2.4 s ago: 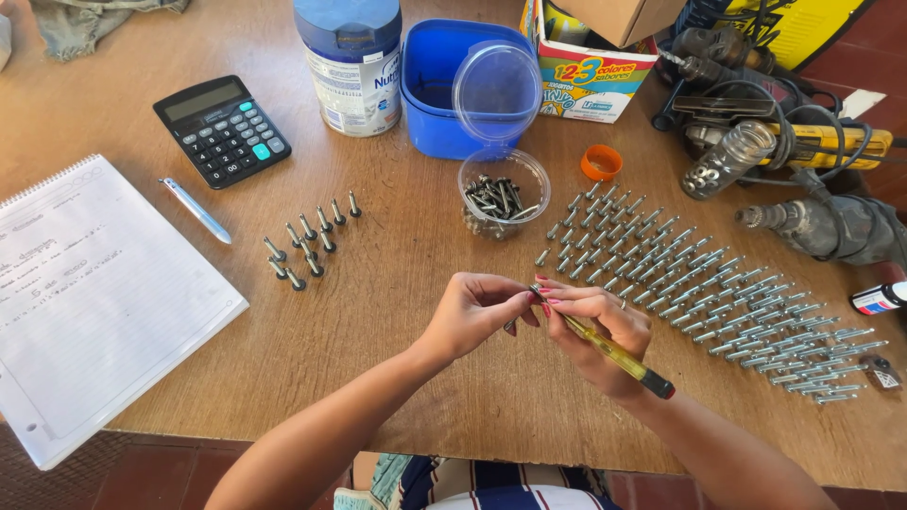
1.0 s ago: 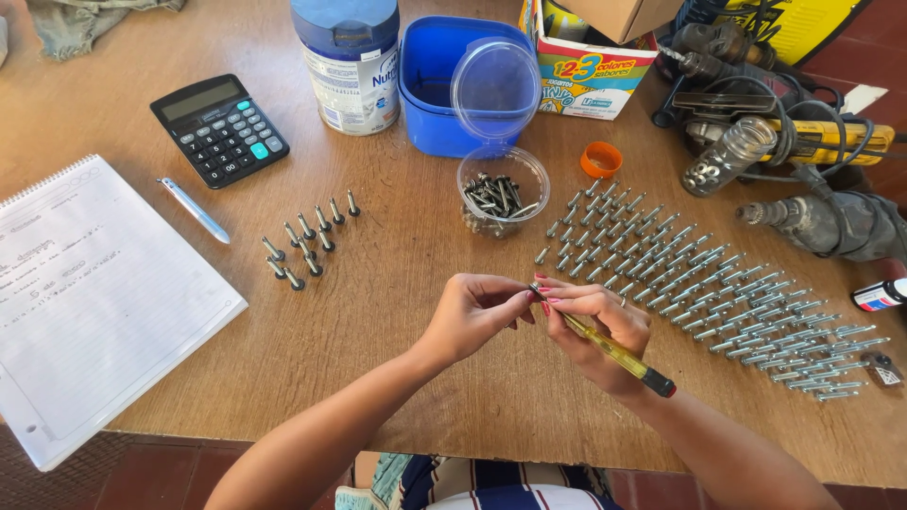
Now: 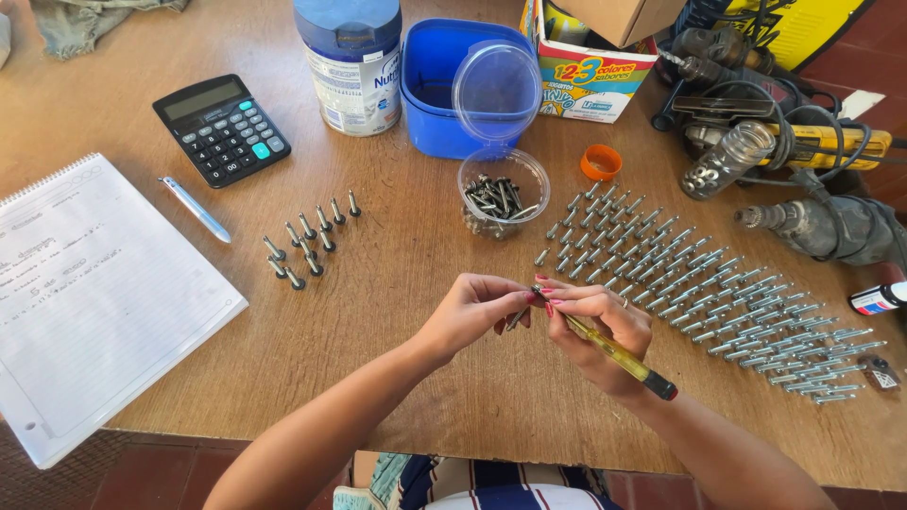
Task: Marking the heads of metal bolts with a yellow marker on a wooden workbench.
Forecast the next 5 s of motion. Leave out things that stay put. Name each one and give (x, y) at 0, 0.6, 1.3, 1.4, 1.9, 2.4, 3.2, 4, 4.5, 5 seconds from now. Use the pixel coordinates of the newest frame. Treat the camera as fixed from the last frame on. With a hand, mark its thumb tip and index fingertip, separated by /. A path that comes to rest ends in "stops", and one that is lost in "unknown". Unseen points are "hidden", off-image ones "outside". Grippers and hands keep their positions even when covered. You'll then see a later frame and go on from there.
yellow pen-like screwdriver with black and red cap: (614, 350) (616, 349) (616, 347) (617, 347) (616, 349) (617, 350) (617, 349) (612, 345) (619, 332) (596, 328)
right hand: (544, 305)/(551, 308) (545, 306)/(551, 308) (545, 303)/(553, 305) (545, 303)/(553, 305) (543, 308)/(548, 307) (544, 306)/(552, 311) (546, 305)/(552, 308) (540, 304)/(548, 307) (549, 292)/(554, 288) (537, 306)/(518, 316)

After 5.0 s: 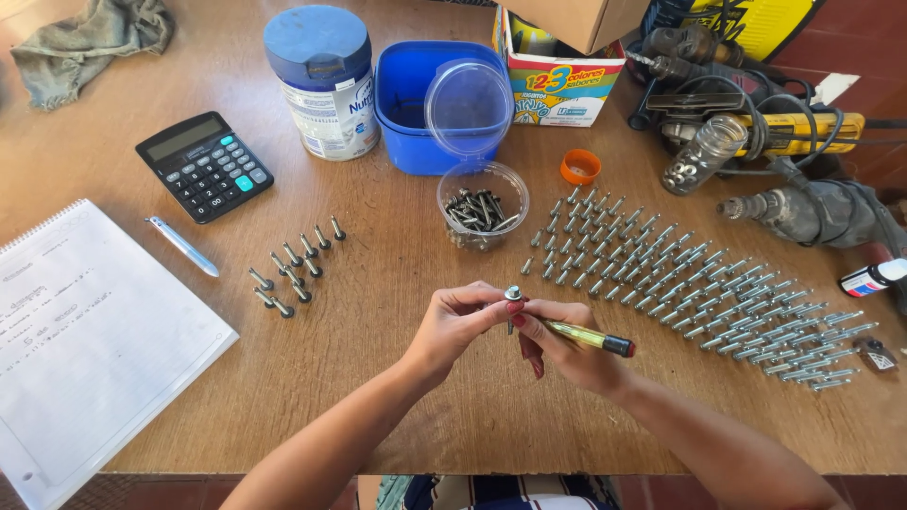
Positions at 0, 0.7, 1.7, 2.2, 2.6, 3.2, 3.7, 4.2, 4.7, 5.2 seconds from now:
yellow pen-like screwdriver with black and red cap: (578, 334) (604, 331) (602, 303) (599, 303) (600, 300) stops
left hand: (519, 307)/(519, 300) (508, 291)/(518, 290) (510, 301)/(524, 315) (521, 311)/(528, 326) (517, 307)/(529, 327) (518, 305)/(529, 323) (526, 315)/(525, 323) (524, 312)/(535, 322) (527, 319)/(528, 318) (524, 314)/(541, 320)
right hand: (518, 316)/(501, 328) (554, 295)/(553, 278) (543, 304)/(538, 298) (539, 307)/(535, 301) (540, 304)/(537, 301) stops

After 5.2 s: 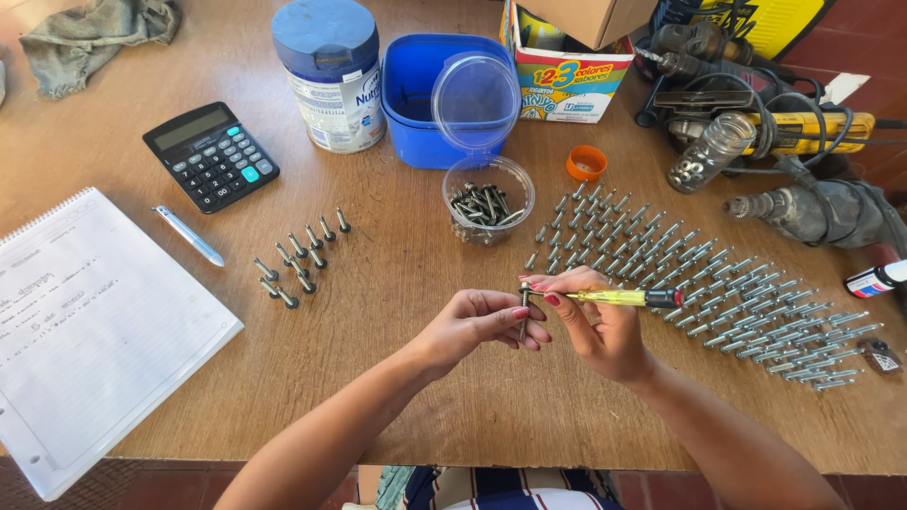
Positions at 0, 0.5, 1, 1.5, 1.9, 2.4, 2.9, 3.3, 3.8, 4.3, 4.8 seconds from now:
yellow pen-like screwdriver with black and red cap: (611, 297) (598, 304) (604, 300) (595, 307) (601, 300) stops
left hand: (527, 310)/(545, 316) (533, 315)/(534, 315) (530, 308)/(545, 321) (533, 320)/(526, 321) (532, 311)/(541, 317) (532, 313)/(531, 317) (524, 301)/(541, 314) stops

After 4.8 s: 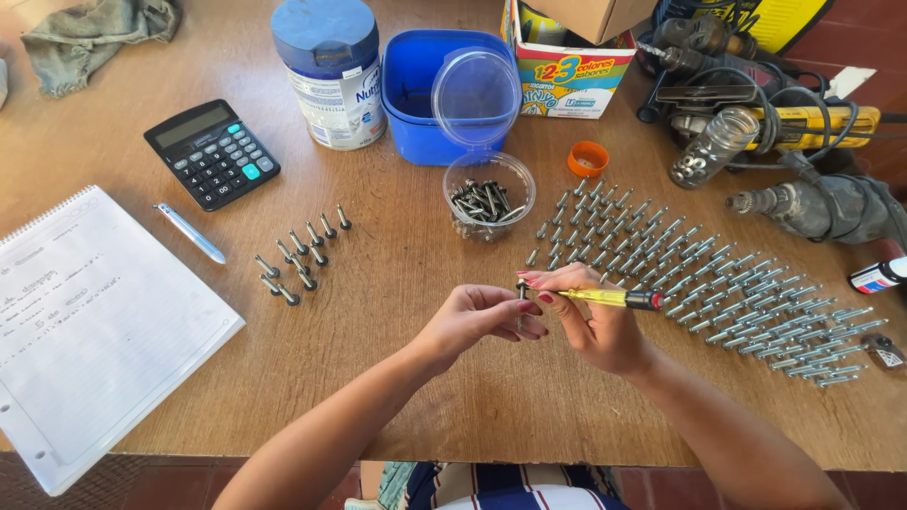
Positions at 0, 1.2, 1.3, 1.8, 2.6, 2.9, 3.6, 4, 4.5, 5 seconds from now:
yellow pen-like screwdriver with black and red cap: (598, 296) (598, 287) (596, 289) (563, 306) (562, 326) (575, 319) (524, 199) (496, 212) (364, 210) (413, 216)
metal bolt with black washer: (520, 305) (512, 286) (500, 277) (502, 279) (506, 290) (509, 280) hidden hidden hidden (359, 218)
left hand: (530, 305)/(540, 313) (513, 285)/(527, 286) (504, 275)/(515, 276) (516, 283)/(518, 269) (524, 304)/(527, 281) (531, 308)/(524, 276) (519, 325)/(520, 312) (519, 322)/(521, 312) (512, 325)/(515, 311) (516, 319)/(519, 301)
right hand: (541, 294)/(539, 295) (539, 284)/(538, 281) (544, 284)/(541, 278) (517, 301)/(497, 300) (509, 308)/(505, 308) (525, 296)/(520, 290) (503, 203)/(504, 203) (504, 212)/(495, 209) (335, 206)/(329, 193) (369, 215)/(365, 208)

